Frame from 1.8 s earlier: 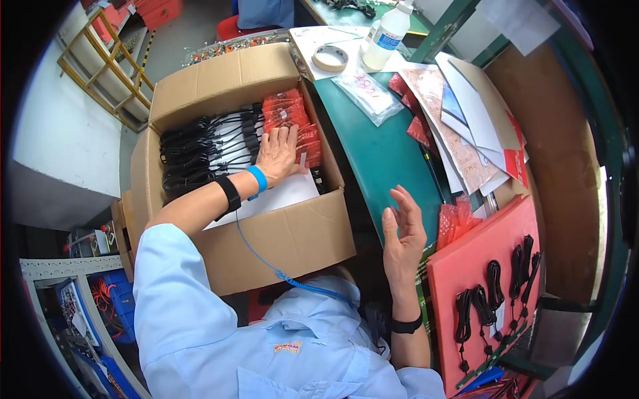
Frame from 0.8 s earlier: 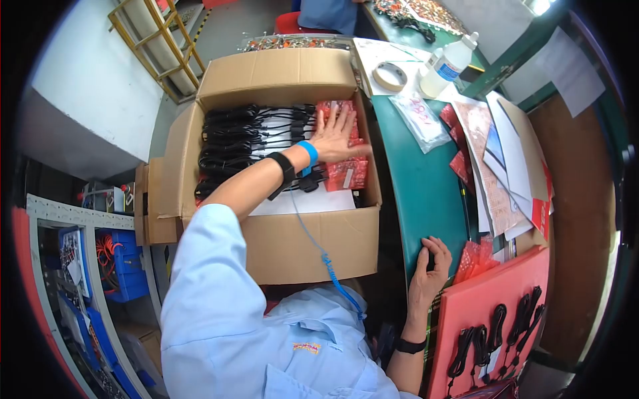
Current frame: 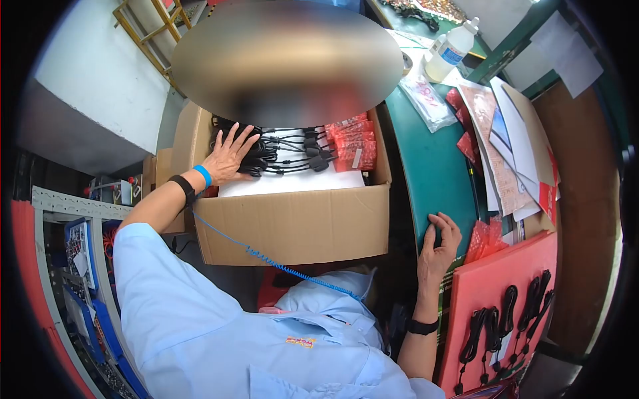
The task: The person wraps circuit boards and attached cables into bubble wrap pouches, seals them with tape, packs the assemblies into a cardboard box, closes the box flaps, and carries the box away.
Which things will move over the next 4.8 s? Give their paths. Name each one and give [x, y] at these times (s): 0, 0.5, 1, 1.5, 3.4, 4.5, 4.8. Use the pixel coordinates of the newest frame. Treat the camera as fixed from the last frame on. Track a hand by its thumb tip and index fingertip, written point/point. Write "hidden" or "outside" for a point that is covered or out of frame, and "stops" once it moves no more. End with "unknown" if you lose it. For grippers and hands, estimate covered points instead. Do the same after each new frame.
pink foam tray: [499, 309] [499, 309] [499, 309] [499, 309] hidden [540, 326] [542, 317]
left hand: [246, 185]/[255, 135] [347, 196]/[396, 139] [538, 328]/[544, 322] [544, 306]/[547, 309] unknown
right hand: [433, 227]/[433, 218] [440, 289]/[455, 274] outside [499, 384]/[506, 381] unknown

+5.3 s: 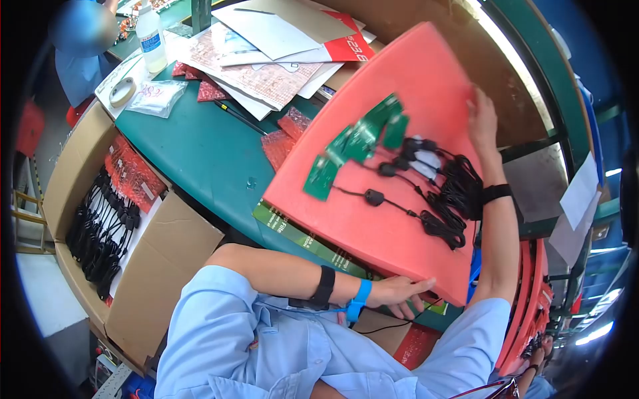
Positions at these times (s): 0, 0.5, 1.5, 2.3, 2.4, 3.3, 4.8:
green circuit board with black cable: [321, 177] [321, 177] [401, 200] [330, 190] [329, 191] [333, 185] hidden
pink bubble wrap pouch: [282, 143] [282, 143] [333, 185] [329, 191] [327, 196] [334, 185] hidden
left hand: [433, 281]/[424, 297] [276, 142]/[292, 126] [311, 144]/[308, 131] [328, 163]/[339, 162] [330, 169]/[341, 167] [342, 170]/[351, 169] unknown
right hand: [474, 99]/[481, 87] [375, 293]/[380, 261] [405, 214]/[417, 208] [358, 205]/[358, 193] [359, 201]/[364, 185] [346, 208]/[354, 203] [479, 296]/[475, 294]

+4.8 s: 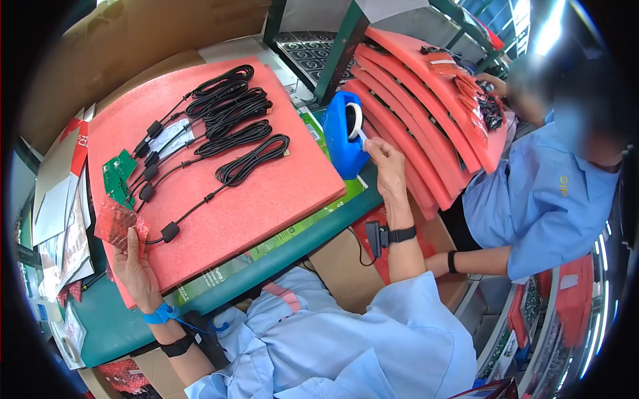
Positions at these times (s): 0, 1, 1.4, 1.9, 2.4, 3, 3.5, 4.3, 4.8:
green circuit board with black cable: hidden [128, 224] [133, 225] [150, 263] stops
green circuit board with black cable: [120, 198] [120, 198] [120, 198] [120, 198] [123, 221] [121, 240] [121, 247] [127, 261] [116, 249]
pink bubble wrap pouch: hidden [128, 224] [133, 226] [150, 264] stops
pink bubble wrap pouch: [99, 276] [99, 276] [99, 276] [109, 264] [104, 267] [85, 276] [109, 259] [122, 274] [108, 257]
strip of white tape: [362, 138] [134, 233] [146, 230] [139, 257] stops
right hand: [367, 143]/[363, 145] [129, 236]/[114, 200] [140, 227]/[128, 197] [136, 212]/[126, 208] [133, 219]/[129, 211] [114, 242]/[105, 237] [127, 239]/[120, 237] [130, 254]/[114, 265] [114, 261]/[112, 253]

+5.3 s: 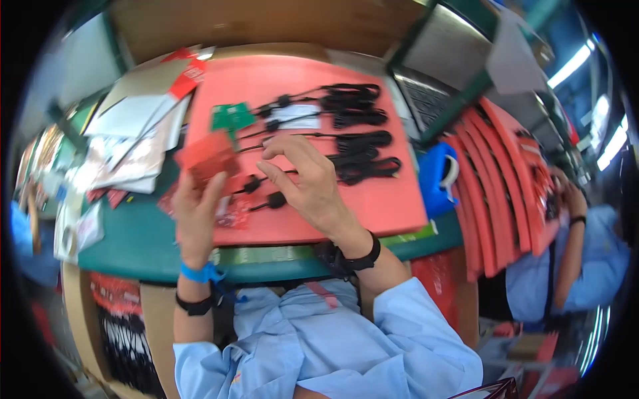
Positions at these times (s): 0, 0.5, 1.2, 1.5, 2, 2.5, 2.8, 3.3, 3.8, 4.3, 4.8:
green circuit board with black cable: [210, 160] [209, 158] [208, 160] [210, 162] [224, 179] [195, 202] [200, 204] stops
green circuit board with black cable: [222, 150] [222, 150] [222, 150] [222, 150] [222, 150] [222, 150] [222, 150] [225, 145] [251, 137] [234, 198] [231, 201]
pink bubble wrap pouch: [210, 160] [206, 158] [203, 161] [211, 162] [233, 177] [204, 201] [219, 203] stops
pink bubble wrap pouch: hidden hidden hidden [169, 200] [169, 200] [169, 200] [169, 200] [178, 194] [138, 214] [220, 185] [216, 206]
strip of white tape: hidden [446, 192] [447, 199] [397, 195] [238, 187] [210, 194] [220, 193] [220, 193] [220, 193] hidden hidden
left hand: [218, 175]/[216, 161] [211, 171]/[212, 159] [210, 172]/[209, 159] [226, 177]/[215, 161] [233, 191]/[225, 177] [189, 191]/[184, 178] [167, 196]/[159, 186] [178, 202]/[171, 198] [133, 223]/[131, 224] [222, 236]/[219, 216] [203, 207]/[219, 193]
right hand: [278, 159]/[286, 152] [453, 195]/[452, 198] [448, 212]/[449, 212] [426, 192]/[432, 182] [242, 177]/[247, 143] [288, 164]/[289, 156] [308, 171]/[309, 163] [243, 150]/[244, 140] [266, 156]/[267, 145] [256, 198]/[250, 188] [254, 204]/[247, 194]

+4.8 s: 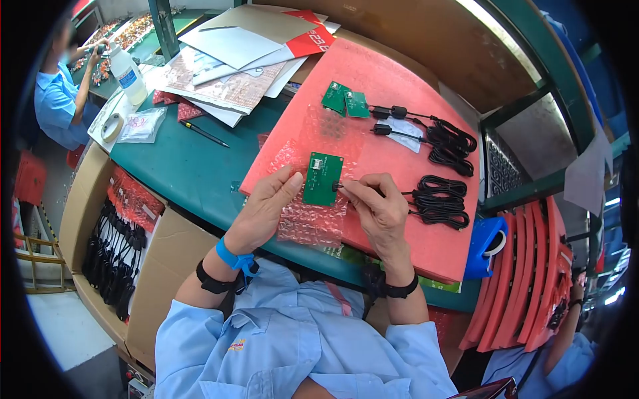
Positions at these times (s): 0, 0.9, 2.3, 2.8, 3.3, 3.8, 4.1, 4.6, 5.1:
green circuit board with black cable: [323, 180] [313, 187] [321, 146] [320, 144] [337, 153] [352, 164] [352, 165] [309, 173] [309, 173]
green circuit board with black cable: [332, 124] [332, 124] [332, 124] [332, 124] [332, 124] [332, 124] [332, 124] [332, 124] [375, 112]
pink bubble wrap pouch: [318, 180] [311, 187] [328, 148] [325, 146] [338, 153] [353, 164] [353, 165] [309, 173] [309, 173]
strip of white tape: hidden hidden [485, 262] [486, 266] [447, 238] [359, 181] [358, 178] [320, 171] [320, 171]
left hand: [300, 173]/[319, 167] [304, 172]/[319, 163] [347, 164]/[351, 158] [346, 163]/[350, 154] [360, 170]/[358, 156] [361, 181]/[360, 164] [363, 182]/[362, 165] [275, 131]/[277, 125] [266, 146]/[267, 138]
right hand: [346, 194]/[347, 183] [347, 198]/[329, 185] [487, 268]/[484, 270] [483, 276]/[482, 275] [484, 284]/[483, 283] [379, 183]/[406, 141] [377, 174]/[390, 141] [370, 145]/[368, 130] [391, 140]/[394, 137]

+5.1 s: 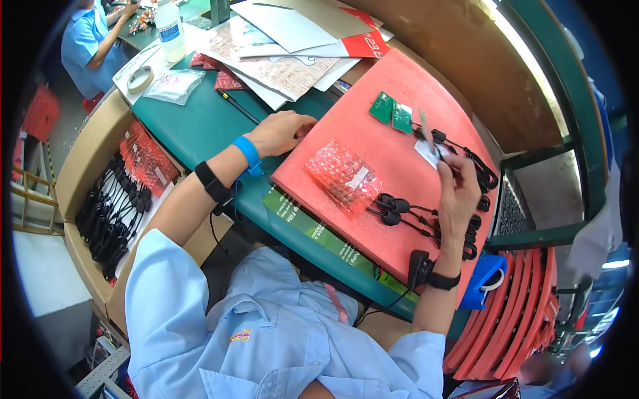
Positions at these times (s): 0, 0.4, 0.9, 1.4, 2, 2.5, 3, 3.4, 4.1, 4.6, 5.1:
green circuit board with black cable: [427, 135] [440, 166] [411, 171] [371, 167] [363, 167] [357, 173] [354, 180] [358, 172] [394, 166] [372, 140] [372, 142]
pink bubble wrap pouch: [305, 130] [300, 102] [359, 148] [381, 181] [366, 173] [360, 174] [353, 187] [359, 179] [404, 169] [389, 150] [389, 151]
left hand: [305, 138]/[307, 130] [278, 100]/[275, 93] [321, 139]/[327, 122] [368, 181]/[383, 177] [350, 186]/[359, 159] [357, 168]/[366, 153] [346, 165]/[360, 161] [356, 165]/[364, 157] [404, 185]/[404, 176] [387, 156]/[391, 147] [389, 156]/[390, 145]
right hand: [434, 165]/[437, 163] [440, 196]/[450, 196] [417, 192]/[429, 189] [398, 194]/[406, 187] [389, 196]/[398, 188] [386, 197]/[391, 190] [386, 195]/[383, 176] [376, 213]/[373, 202] [427, 203]/[437, 198] [481, 301]/[478, 302] [475, 308]/[476, 307]

